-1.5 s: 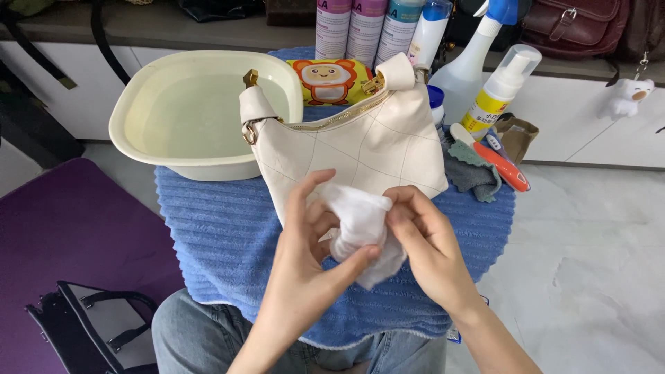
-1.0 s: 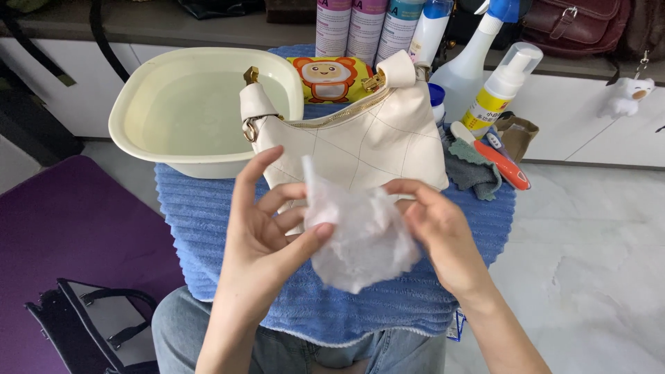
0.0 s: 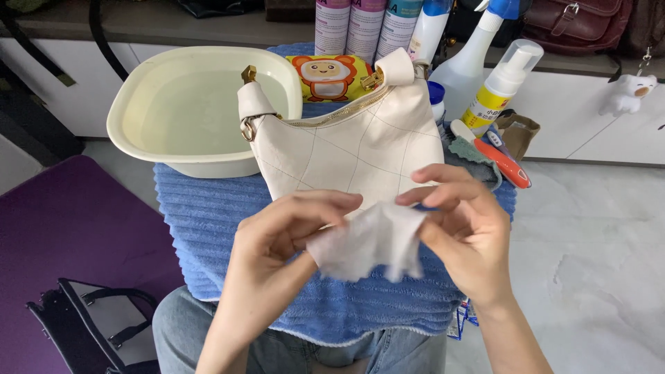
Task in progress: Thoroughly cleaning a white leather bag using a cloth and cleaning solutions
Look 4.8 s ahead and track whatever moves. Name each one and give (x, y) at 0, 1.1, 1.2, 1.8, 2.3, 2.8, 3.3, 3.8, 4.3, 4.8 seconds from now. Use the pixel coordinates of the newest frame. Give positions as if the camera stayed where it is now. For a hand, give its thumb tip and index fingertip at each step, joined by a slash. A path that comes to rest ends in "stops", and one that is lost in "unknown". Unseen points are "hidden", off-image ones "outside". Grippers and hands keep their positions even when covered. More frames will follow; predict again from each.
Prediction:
white quilted leather bag: (352, 154) (352, 154) (352, 154) (352, 154) (347, 156) (348, 161) (349, 165) (347, 158) (350, 165) (340, 179)
white cleaning wipe: (369, 241) (376, 221) (366, 228) (340, 213) (350, 202) (359, 193) (366, 198) (286, 149) (309, 194) (291, 168)
left hand: (335, 234)/(343, 229) (359, 236)/(336, 170) (382, 272)/(338, 163) (337, 235)/(310, 164) (294, 204)/(266, 178) (292, 200)/(283, 169) (292, 201)/(284, 169) (224, 195)/(285, 161) (230, 199)/(294, 169) (271, 201)/(283, 175)
right hand: (417, 220)/(430, 206) (421, 197)/(421, 165) (388, 224)/(400, 177) (389, 247)/(347, 213) (373, 202)/(390, 160) (344, 258)/(337, 203) (362, 258)/(341, 208) (275, 228)/(275, 152) (298, 273)/(291, 205) (303, 180)/(277, 157)

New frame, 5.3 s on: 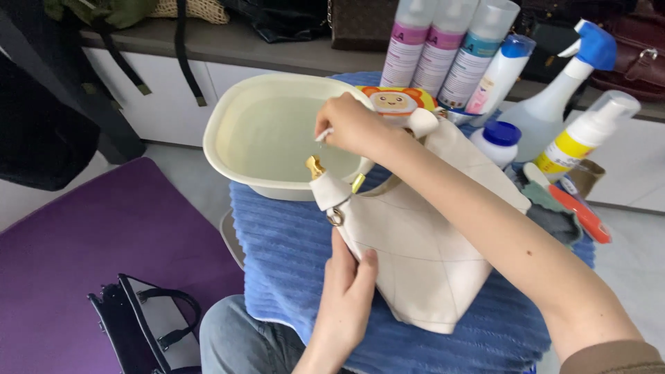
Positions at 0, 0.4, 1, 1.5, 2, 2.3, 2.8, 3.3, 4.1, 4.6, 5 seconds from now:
white cleaning wipe: (324, 134) (318, 148) (333, 113) (316, 99) (322, 96) (312, 98) (324, 98) (334, 99) hidden hidden (332, 87)
left hand: (369, 245)/(360, 205) (369, 247)/(365, 211) (371, 246)/(368, 214) (372, 246)/(371, 223) (373, 247)/(372, 233) (372, 248)/(372, 232) (373, 249)/(371, 220) (371, 249)/(369, 217) (374, 249)/(373, 222) stops
right hand: (333, 134)/(320, 141) (328, 146)/(328, 150) (329, 83)/(327, 105) (312, 116)/(310, 97) (293, 107)/(317, 115) (281, 105)/(324, 117) (290, 95)/(325, 109) (321, 106)/(303, 100) (297, 97)/(332, 122) (298, 101)/(324, 128) (336, 96)/(307, 91)

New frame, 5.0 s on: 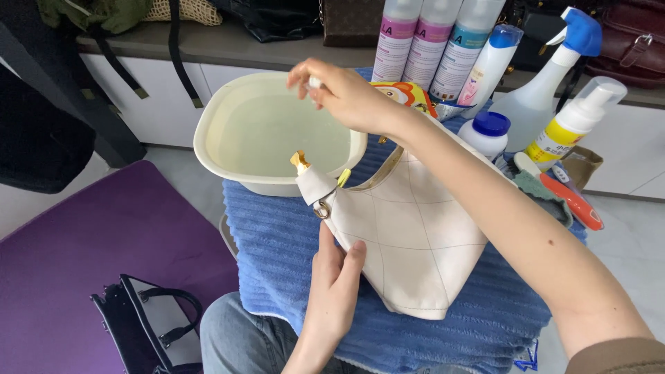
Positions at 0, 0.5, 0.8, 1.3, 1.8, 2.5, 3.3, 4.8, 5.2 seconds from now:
white cleaning wipe: (315, 83) hidden hidden hidden hidden (442, 184) (446, 212) (435, 211) (403, 293)
left hand: (358, 241)/(359, 219) (357, 241)/(361, 222) (357, 241)/(357, 210) (356, 242)/(360, 222) (357, 239)/(359, 217) (375, 246)/(352, 205) (371, 249)/(359, 215) (369, 250)/(362, 213) (366, 244)/(362, 214)
right hand: (320, 92)/(290, 88) (290, 84)/(308, 105) (294, 97)/(286, 118) (308, 98)/(310, 112) (288, 97)/(276, 108) (455, 194)/(444, 186) (447, 226)/(436, 224) (441, 207)/(423, 208) (414, 296)/(409, 293)

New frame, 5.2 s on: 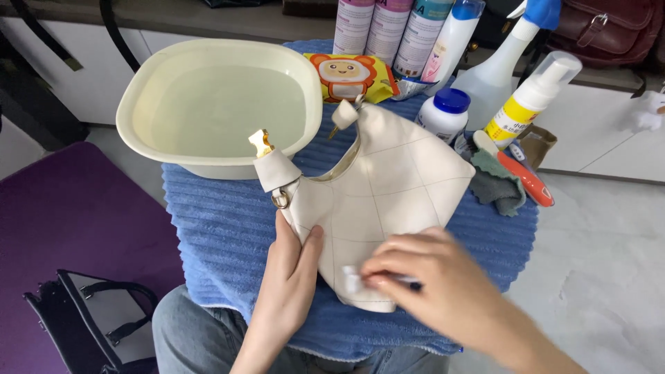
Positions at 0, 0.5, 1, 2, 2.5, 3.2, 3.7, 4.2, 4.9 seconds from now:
white cleaning wipe: (355, 279) (390, 224) (410, 253) (283, 203) (428, 329) (365, 268) (455, 173) (374, 337) (404, 216)
left hand: (316, 229)/(314, 197) (318, 227)/(312, 192) (315, 227)/(311, 188) (237, 237)/(300, 184) (325, 232)/(317, 203) (316, 232)/(312, 209) (310, 230)/(299, 193) (309, 228)/(301, 193) (311, 231)/(306, 198)
right hand: (366, 282)/(362, 279) (401, 233)/(391, 223) (435, 256)/(412, 253) (306, 207)/(282, 196) (429, 311)/(416, 332) (379, 283)/(352, 262) (464, 177)/(460, 176) (383, 355)/(372, 349) (412, 207)/(406, 204)

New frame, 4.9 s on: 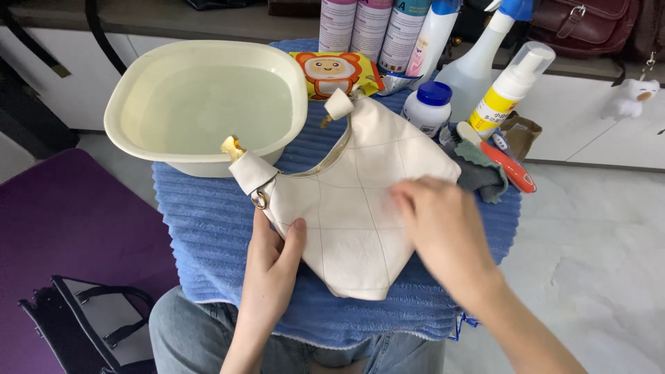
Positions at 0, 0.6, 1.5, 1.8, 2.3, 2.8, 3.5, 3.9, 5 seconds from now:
white quilted leather bag: (353, 194) (351, 193) (347, 193) (343, 199) (342, 221) (353, 207) (366, 199) (379, 192) (379, 187)
white cleaning wipe: (389, 206) (387, 233) (359, 262) (360, 152) (288, 158) (327, 202) (348, 275) (464, 246) (470, 115)
left hand: (298, 222)/(293, 191) (297, 222)/(288, 186) (293, 223)/(285, 195) (291, 223)/(285, 194) (298, 227)/(297, 192) (299, 232)/(280, 181) (305, 232)/(291, 181) (304, 241)/(316, 180) (315, 138)/(301, 150)
right hand: (396, 197)/(390, 194) (408, 228)/(391, 216) (355, 261)/(337, 266) (370, 150)/(357, 153) (309, 165)/(287, 153) (347, 208)/(319, 202) (369, 284)/(368, 301) (483, 254)/(481, 249) (481, 108)/(487, 98)

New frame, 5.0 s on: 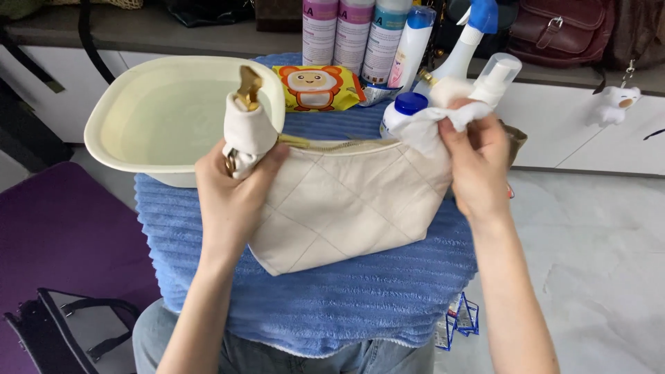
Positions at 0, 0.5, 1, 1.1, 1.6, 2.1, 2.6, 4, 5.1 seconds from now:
white quilted leather bag: (348, 195) (335, 200) (339, 204) (336, 200) (339, 202) (334, 191) (333, 183) (325, 191) (320, 179)
white cleaning wipe: (436, 125) (378, 187) (357, 166) (325, 180) (375, 230) (396, 226) (255, 280) (344, 162) (351, 239)
left hand: (283, 148)/(269, 160) (276, 158)/(266, 164) (280, 177)/(268, 172) (281, 176)/(269, 172) (286, 176)/(260, 184) (279, 160)/(263, 144) (274, 162)/(254, 161) (266, 162)/(257, 143) (255, 199)/(209, 158)
right hand: (446, 117)/(451, 108) (384, 182)/(382, 179) (363, 179)/(352, 162) (330, 199)/(321, 182) (377, 237)/(373, 222) (401, 231)/(392, 221) (267, 278)/(251, 275) (352, 160)/(346, 150) (371, 210)/(354, 202)

